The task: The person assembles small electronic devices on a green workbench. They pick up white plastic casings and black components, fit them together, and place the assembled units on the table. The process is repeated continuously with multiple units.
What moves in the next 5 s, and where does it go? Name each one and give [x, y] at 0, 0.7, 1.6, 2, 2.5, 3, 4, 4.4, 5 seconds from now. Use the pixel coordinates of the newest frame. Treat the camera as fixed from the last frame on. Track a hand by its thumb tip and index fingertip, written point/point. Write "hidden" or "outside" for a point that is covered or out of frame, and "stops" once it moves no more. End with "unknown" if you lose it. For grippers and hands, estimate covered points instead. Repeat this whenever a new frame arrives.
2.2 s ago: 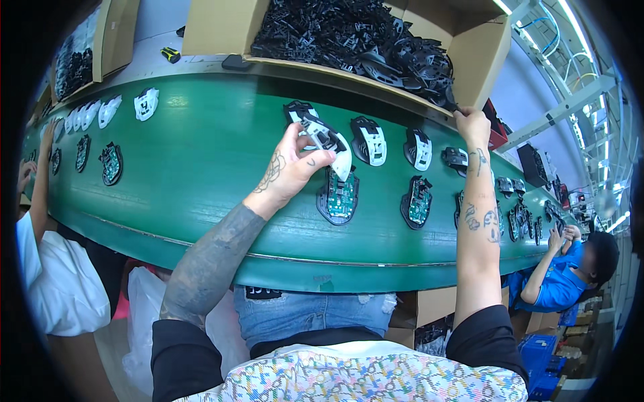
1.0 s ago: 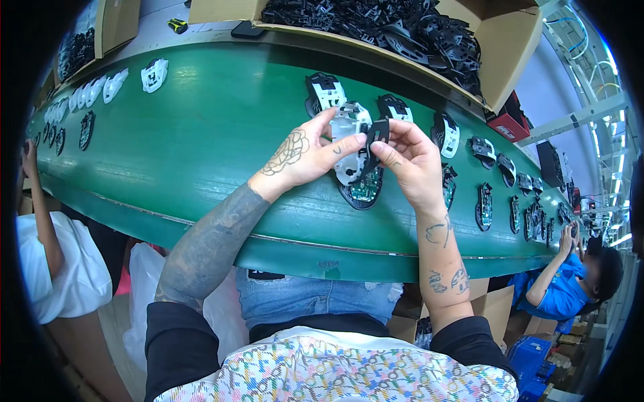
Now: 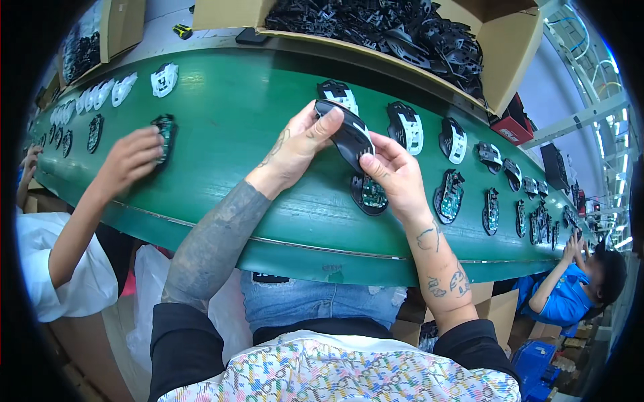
white mouse casing: [348, 131] [289, 159] stops
white mouse casing: [164, 79] [172, 72] [306, 106] [358, 147] [343, 154] [356, 150] [356, 156] [340, 129] [333, 124]
curved black side panel: [345, 137] [263, 158] stops
curved black side panel: hidden hidden hidden hidden hidden hidden hidden [468, 85] [418, 115]
small black button piece: hidden hidden [359, 82] [375, 137] [364, 146] [363, 150] [356, 152] [343, 122] [341, 114]
left hand: [346, 121]/[346, 110] [191, 69]/[165, 63] [290, 80]/[323, 81] [364, 137]/[359, 119] [367, 166]/[352, 128] [363, 172]/[356, 125] [355, 166]/[351, 121] [339, 129]/[332, 105] [329, 119]/[324, 104]
right hand: [362, 158]/[362, 135] [384, 109]/[386, 101] [364, 90]/[357, 79] [382, 141]/[376, 128] [361, 157]/[349, 142] [363, 161]/[369, 132] [366, 162]/[368, 144] [460, 89]/[477, 80] [435, 113]/[441, 100]

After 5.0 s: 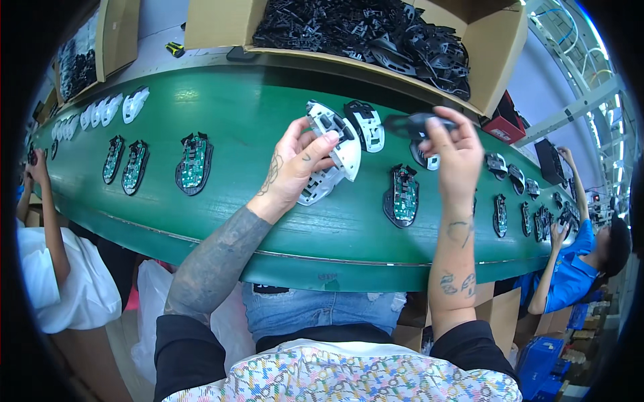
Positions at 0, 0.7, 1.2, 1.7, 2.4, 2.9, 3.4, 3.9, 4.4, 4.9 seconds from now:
white mouse casing: [336, 140] [341, 146] [333, 138] [322, 129] [347, 152] [340, 154] [343, 149] [321, 128] [299, 116] [299, 116]
white mouse casing: hidden hidden hidden [208, 103] [208, 103] [208, 103] [208, 103] [208, 103] [211, 102] [244, 95]
curved black side panel: [415, 126] [399, 153] [346, 177] [338, 223] [380, 148] [361, 150] [332, 152] [311, 132] [281, 129] [281, 129]
small black button piece: [342, 129] [343, 135] [338, 128] [322, 114] [356, 141] hidden hidden hidden hidden hidden
left hand: [331, 135]/[325, 119] [334, 141]/[329, 126] [329, 134]/[321, 121] [318, 122]/[305, 112] [346, 145]/[336, 129] [355, 157]/[332, 126] [348, 171]/[338, 127] [294, 104]/[316, 107] [221, 96]/[193, 80] [219, 77]/[245, 79]
right hand: [431, 123]/[436, 110] [418, 153]/[412, 143] [358, 178]/[365, 168] [361, 213]/[355, 197] [379, 175]/[376, 165] [365, 176]/[371, 148] [356, 179]/[356, 149] [329, 150]/[334, 131] [386, 59]/[384, 51] [355, 45]/[360, 42]

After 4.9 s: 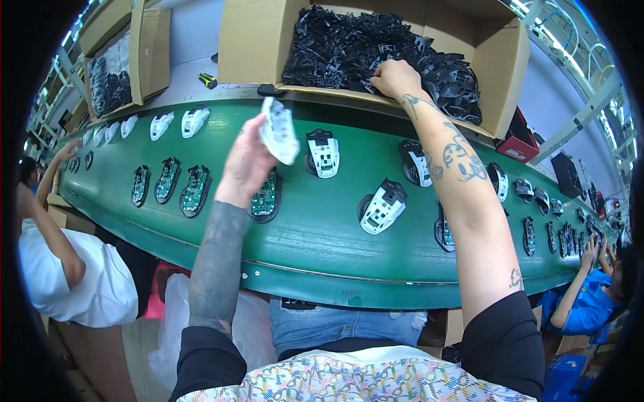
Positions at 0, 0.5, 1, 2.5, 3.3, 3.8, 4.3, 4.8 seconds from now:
white mouse casing: [279, 131] [350, 161] [366, 184] [369, 189] [366, 180] [372, 179] [360, 168] [374, 185]
curved black side panel: hidden hidden hidden hidden hidden [403, 81] [399, 78] [401, 149]
small black button piece: [375, 78] [390, 137] [382, 167] [382, 178] [365, 173] [374, 170] [364, 158] [372, 175]
left hand: [256, 114]/[279, 116] [345, 145]/[356, 136] [358, 168]/[374, 167] [361, 179]/[366, 163] [372, 187]/[360, 156] [370, 177]/[366, 157] [358, 163]/[353, 148] [373, 187]/[366, 156]
right hand: [374, 80]/[379, 77] [402, 131]/[394, 136] [394, 189]/[388, 173] [388, 190]/[388, 176] [379, 207]/[389, 180] [411, 90]/[406, 81] [419, 62]/[421, 53] [419, 177]/[414, 167]

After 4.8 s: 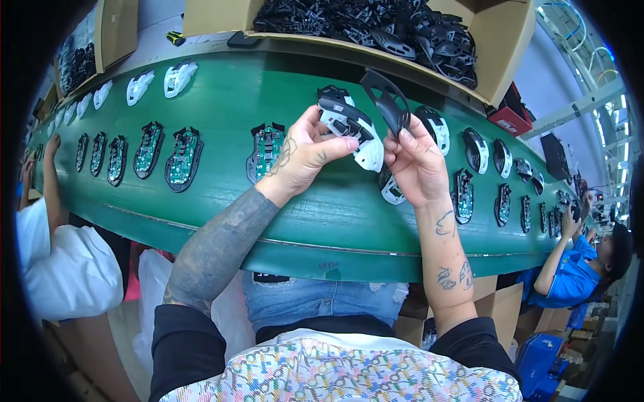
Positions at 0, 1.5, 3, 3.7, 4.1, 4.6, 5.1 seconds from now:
white mouse casing: [353, 134] [362, 133] [363, 130] [360, 120] [418, 121] [431, 130] [431, 130]
white mouse casing: [179, 78] [179, 78] [179, 78] [179, 78] [179, 78] [218, 61] [286, 85]
curved black side panel: [387, 100] [399, 135] [357, 132] [349, 126] [405, 125] hidden hidden
left hand: [354, 141]/[347, 108] [353, 129]/[344, 109] [330, 102]/[344, 112] [322, 99]/[342, 109] [267, 57]/[247, 52] [231, 73]/[205, 60] [285, 72]/[311, 74]
right hand: [407, 132]/[402, 121] [409, 144]/[399, 133] [373, 145]/[362, 136] [352, 150]/[371, 126] [413, 137]/[431, 147] [363, 28]/[365, 26] [369, 12]/[374, 6]

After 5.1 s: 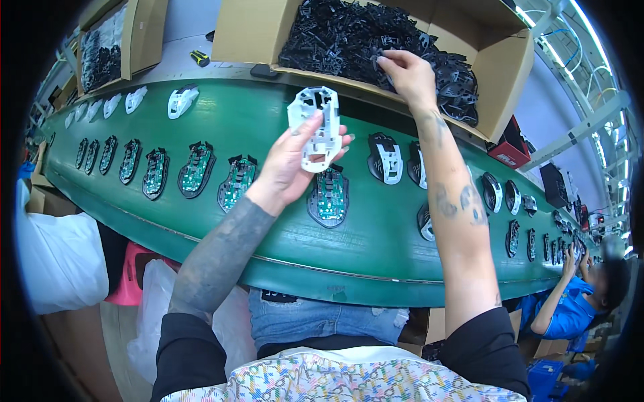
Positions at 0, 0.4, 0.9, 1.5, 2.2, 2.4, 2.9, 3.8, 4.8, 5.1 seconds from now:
white mouse casing: [316, 129] [377, 171] [388, 171] [382, 175] [357, 159] [352, 154] [371, 172] [365, 165] [363, 169] [361, 160]
curved black side panel: hidden hidden hidden hidden [453, 92] [399, 144] [391, 186] [349, 164] [348, 166] [345, 158]
small black button piece: [379, 61] [391, 162] [372, 171] [370, 176] [358, 153] [354, 143] [371, 162] hidden hidden hidden
left hand: [311, 114]/[332, 117] [388, 193]/[372, 150] [372, 186]/[353, 142] [366, 183]/[363, 149] [350, 158]/[344, 132] [342, 146]/[338, 131] [363, 163]/[352, 142] [358, 176]/[348, 137] [361, 175]/[353, 149] [332, 130]/[347, 136]
right hand: [382, 61]/[386, 55] [394, 168]/[391, 161] [384, 178]/[374, 151] [381, 183]/[379, 157] [453, 104]/[455, 90] [421, 159]/[410, 135] [398, 182]/[393, 172] [362, 195]/[367, 163] [366, 191]/[364, 167] [360, 180]/[360, 159]

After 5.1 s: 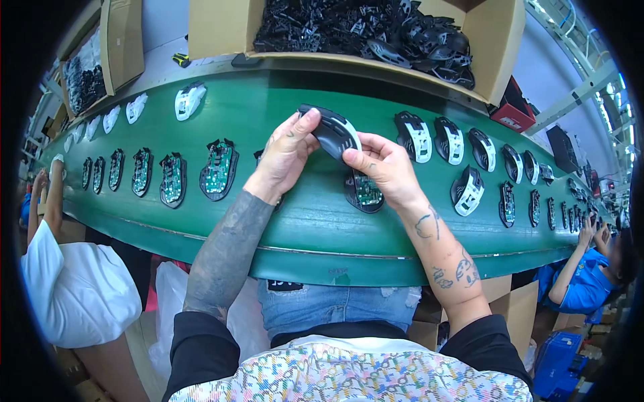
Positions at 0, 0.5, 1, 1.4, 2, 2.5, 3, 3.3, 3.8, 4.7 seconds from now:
white mouse casing: [333, 131] [319, 125] stops
white mouse casing: [189, 100] [195, 94] [216, 96] [358, 139] [361, 157] [355, 154] [346, 147] [349, 150] [363, 164] [347, 141]
curved black side panel: [328, 136] [314, 142] [314, 142] hidden hidden hidden hidden hidden hidden hidden
curved black side panel: hidden hidden hidden hidden hidden hidden [397, 45] [404, 165] [388, 162] [338, 146]
small black button piece: hidden hidden [348, 56] [388, 141] [379, 150] [356, 145] [356, 136] [359, 136] [375, 148] hidden
left hand: [308, 109]/[327, 113] [204, 98]/[180, 90] [205, 94]/[225, 83] [366, 135]/[369, 123] [379, 177]/[357, 135] [358, 161]/[349, 128] [347, 138]/[347, 124] [349, 135]/[340, 125] [371, 161]/[351, 133] [344, 160]/[339, 118]
right hand: [344, 154]/[345, 135] [339, 49]/[337, 42] [343, 60]/[349, 49] [395, 138]/[388, 123] [377, 155]/[377, 154] [392, 87]/[396, 77] [402, 43]/[400, 42] [407, 162]/[406, 130] [384, 168]/[385, 133] [361, 167]/[363, 143]

